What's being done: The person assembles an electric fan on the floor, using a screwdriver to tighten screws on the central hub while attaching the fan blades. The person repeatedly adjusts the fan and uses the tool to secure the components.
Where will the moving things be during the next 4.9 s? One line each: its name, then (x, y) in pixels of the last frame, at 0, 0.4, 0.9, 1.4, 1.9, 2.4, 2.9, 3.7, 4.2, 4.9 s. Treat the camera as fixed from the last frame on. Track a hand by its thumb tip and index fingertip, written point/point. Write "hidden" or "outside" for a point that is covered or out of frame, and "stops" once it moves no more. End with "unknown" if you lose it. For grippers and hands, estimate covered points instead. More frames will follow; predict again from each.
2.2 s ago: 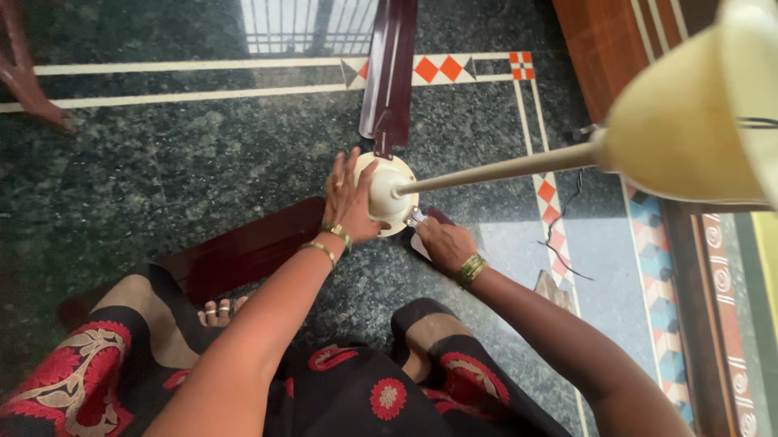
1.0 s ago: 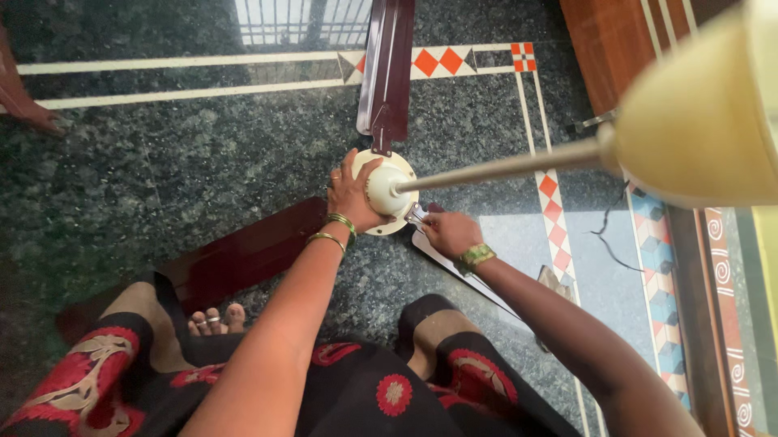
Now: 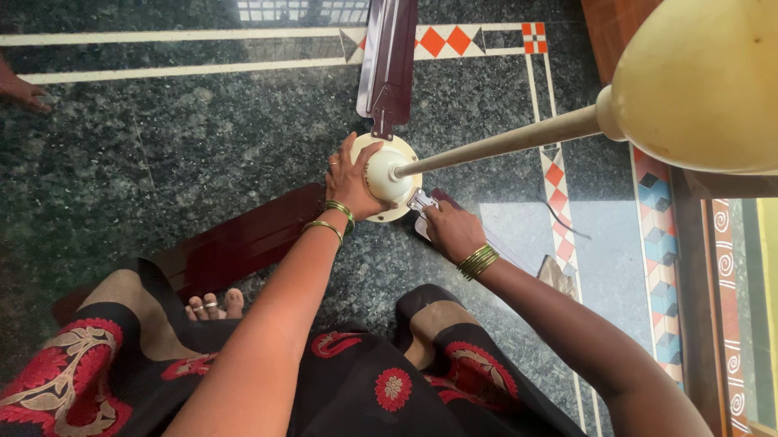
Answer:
small red-handled screwdriver: (425, 205) (421, 206) (421, 203) (420, 200) (423, 206) (414, 209) (400, 213) (413, 224) (422, 244) (437, 210)
left hand: (393, 211)/(381, 145) (393, 211)/(382, 143) (391, 207)/(383, 142) (390, 209)/(381, 143) (389, 209)/(381, 143) (390, 206)/(375, 140) (389, 203)/(376, 138) (365, 212)/(363, 128) (228, 222)/(229, 156) (262, 281)/(226, 225)
right hand: (431, 222)/(428, 212) (426, 217)/(428, 214) (430, 215)/(429, 213) (425, 218)/(428, 221) (426, 208)/(428, 212) (417, 214)/(413, 217) (394, 213)/(395, 216) (403, 228)/(408, 224) (408, 245)/(411, 241) (424, 206)/(413, 209)

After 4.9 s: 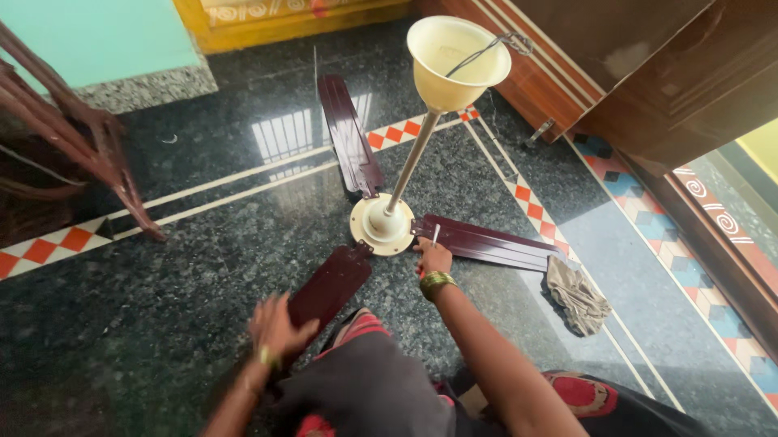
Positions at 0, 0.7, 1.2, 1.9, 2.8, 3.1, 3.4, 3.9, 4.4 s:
ceiling fan with maroon blades: (384, 222) (380, 214) (367, 206) (358, 208) (375, 210) (383, 195) (378, 184) (381, 181) (380, 200)
small red-handled screwdriver: (434, 239) (407, 224) (398, 224) hidden (399, 318) (427, 291) (454, 258) (437, 229) (437, 256)
left hand: (316, 324)/(283, 290) (423, 131)/(411, 156) (383, 102)/(379, 138) (369, 125)/(366, 138) (420, 104)/(409, 130) (411, 85)/(404, 112) (411, 75)/(405, 98) (409, 136)/(400, 160) (408, 167)/(406, 180)
right hand: (422, 238)/(416, 245) (397, 227)/(399, 233) (385, 227)/(386, 222) (330, 350)/(335, 345) (389, 331)/(398, 335) (420, 303)/(427, 308) (448, 271)/(452, 268) (421, 252)/(447, 213) (430, 284)/(445, 234)

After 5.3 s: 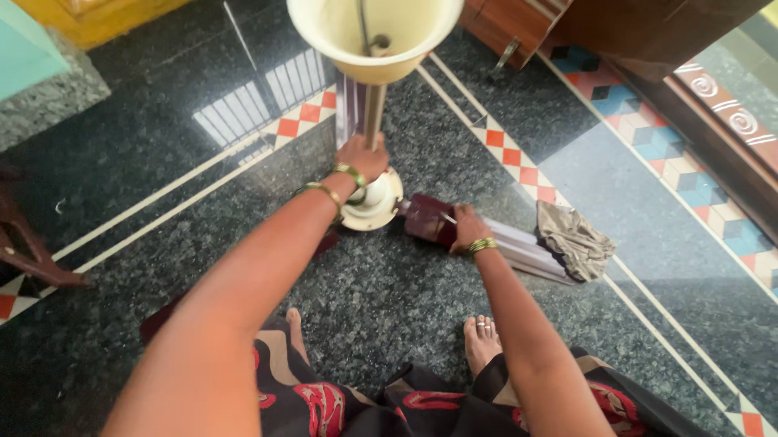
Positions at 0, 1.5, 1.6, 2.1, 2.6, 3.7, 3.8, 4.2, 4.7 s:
ceiling fan with maroon blades: (368, 194) (338, 222) stops
small red-handled screwdriver: (451, 220) (381, 207) (379, 206) (395, 225) (385, 217) stops
left hand: (383, 133)/(383, 157) (358, 221)/(339, 195) (358, 223)/(341, 195) (358, 226)/(342, 198) stops
right hand: (451, 252)/(457, 204) (375, 221)/(382, 215) (377, 220)/(383, 214) (398, 230)/(395, 219) (389, 217)/(384, 215) stops

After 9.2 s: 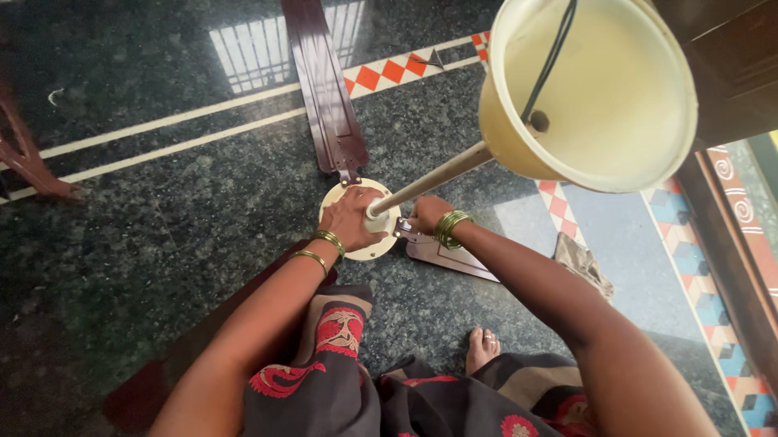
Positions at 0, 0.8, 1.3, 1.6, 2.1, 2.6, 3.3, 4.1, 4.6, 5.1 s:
small red-handled screwdriver: (410, 221) (419, 232) (424, 228) (427, 227) (420, 226) (420, 221) (419, 225) stops
right hand: (407, 224)/(418, 228) (417, 235)/(418, 225) (420, 230)/(422, 224) (420, 233)/(423, 224) (418, 228)/(421, 223) (431, 219)/(436, 223) (421, 223)/(432, 225) (423, 224)/(428, 229) (417, 228)/(424, 231) (415, 222)/(416, 224)

